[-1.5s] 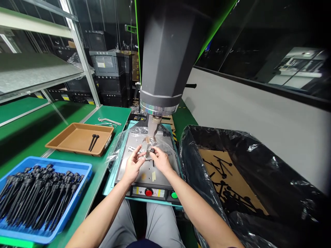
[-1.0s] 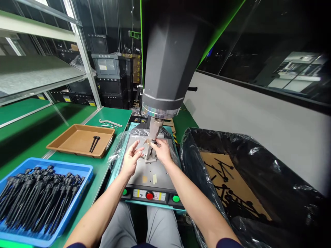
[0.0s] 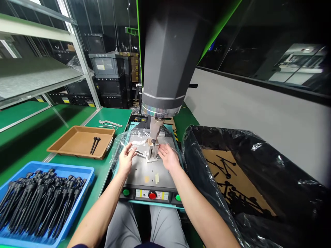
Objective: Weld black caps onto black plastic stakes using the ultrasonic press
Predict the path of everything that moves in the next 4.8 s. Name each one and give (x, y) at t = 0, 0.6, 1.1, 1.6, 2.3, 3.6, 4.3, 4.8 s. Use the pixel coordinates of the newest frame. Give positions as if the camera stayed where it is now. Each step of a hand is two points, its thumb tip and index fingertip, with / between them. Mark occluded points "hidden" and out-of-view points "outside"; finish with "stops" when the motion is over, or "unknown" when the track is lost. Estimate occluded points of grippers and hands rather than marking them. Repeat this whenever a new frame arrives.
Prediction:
clear plastic film sheet: (142, 141) (152, 143) (149, 142) (148, 142) (148, 144) (150, 143) (155, 153) (156, 154)
left hand: (135, 148)/(132, 143) (138, 150)/(135, 145) (138, 149)/(134, 143) (140, 150)/(133, 144) (137, 151)/(134, 146) (137, 153)/(136, 148) (151, 169)/(151, 158) (154, 178)/(154, 166)
right hand: (166, 144)/(162, 145) (164, 143)/(163, 147) (163, 140)/(163, 145) (165, 144)/(164, 147) (165, 145)/(165, 149) (164, 143)/(165, 147) (183, 151)/(183, 152) (186, 155)/(185, 156)

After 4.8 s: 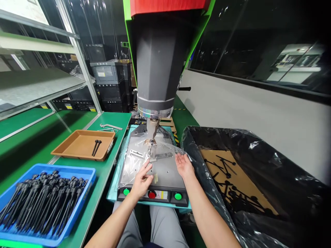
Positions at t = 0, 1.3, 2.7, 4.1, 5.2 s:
left hand: (153, 176)/(152, 165) (154, 151)/(151, 139) (124, 197)/(117, 182) (121, 194)/(113, 179) (129, 168)/(131, 164)
right hand: (184, 155)/(182, 155) (186, 160)/(186, 162) unknown

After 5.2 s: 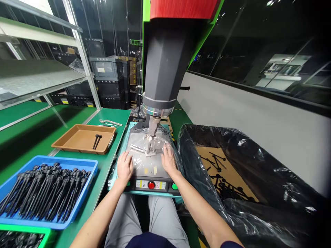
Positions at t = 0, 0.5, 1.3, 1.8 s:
black plastic stake: hidden hidden (155, 168) (148, 174)
left hand: (131, 160)/(133, 156) (142, 163)/(140, 153) (138, 165)/(139, 156) (146, 185)/(147, 183)
right hand: (163, 155)/(162, 145) (155, 140)/(154, 136) (161, 159)/(158, 156) (153, 169)/(151, 162)

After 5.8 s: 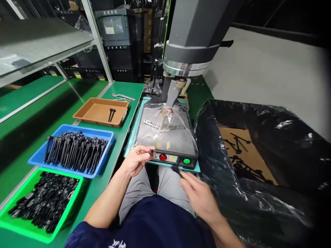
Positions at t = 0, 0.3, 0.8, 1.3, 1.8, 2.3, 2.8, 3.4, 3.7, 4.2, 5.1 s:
black plastic stake: hidden (159, 163) (159, 161) (164, 154) (171, 149) (175, 121) (171, 116) (171, 116) (169, 116) (166, 119) (166, 119)
small black cap: (151, 152) (153, 156) (156, 154) (165, 150) hidden hidden hidden hidden hidden hidden hidden
left hand: (150, 156)/(147, 150) (152, 159)/(149, 154) (156, 157)/(154, 154) (166, 154)/(163, 150) (164, 138)/(167, 142) (157, 132)/(156, 133) (156, 130)/(155, 131) (153, 129)/(153, 131) (153, 130)/(153, 131) (152, 129)/(151, 129) (157, 129)/(155, 130)

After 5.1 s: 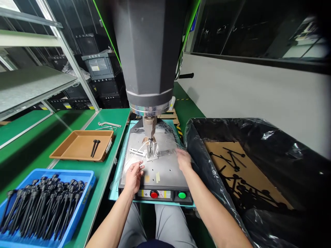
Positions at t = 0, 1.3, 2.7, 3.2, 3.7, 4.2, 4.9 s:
clear plastic film sheet: (154, 148) (153, 150) (153, 150) (145, 151) (138, 149) (147, 160) (147, 160)
black plastic stake: (152, 146) (152, 146) (152, 146) (152, 145) (152, 144) (150, 210) (146, 200)
left hand: (140, 163)/(140, 163) (128, 193)/(125, 199) (139, 167)/(137, 165) (130, 162)/(129, 162) (129, 158)/(129, 159) (139, 172)/(139, 173) (146, 220)/(147, 220)
right hand: (176, 151)/(175, 150) (183, 195)/(189, 182) (161, 173)/(158, 166) (153, 146)/(153, 137) (152, 143)/(151, 140) (152, 194)/(149, 190) (143, 207)/(143, 189)

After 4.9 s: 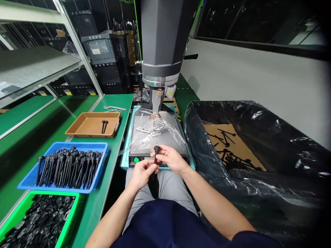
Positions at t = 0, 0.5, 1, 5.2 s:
black plastic stake: (156, 158) (150, 160) (145, 161) hidden
left hand: (158, 165)/(158, 166) (152, 166)/(152, 165) (147, 167)/(147, 168) (140, 160)/(137, 154)
right hand: (156, 156)/(154, 148) (144, 158)/(147, 151) (137, 159)/(143, 155) (238, 189)/(229, 183)

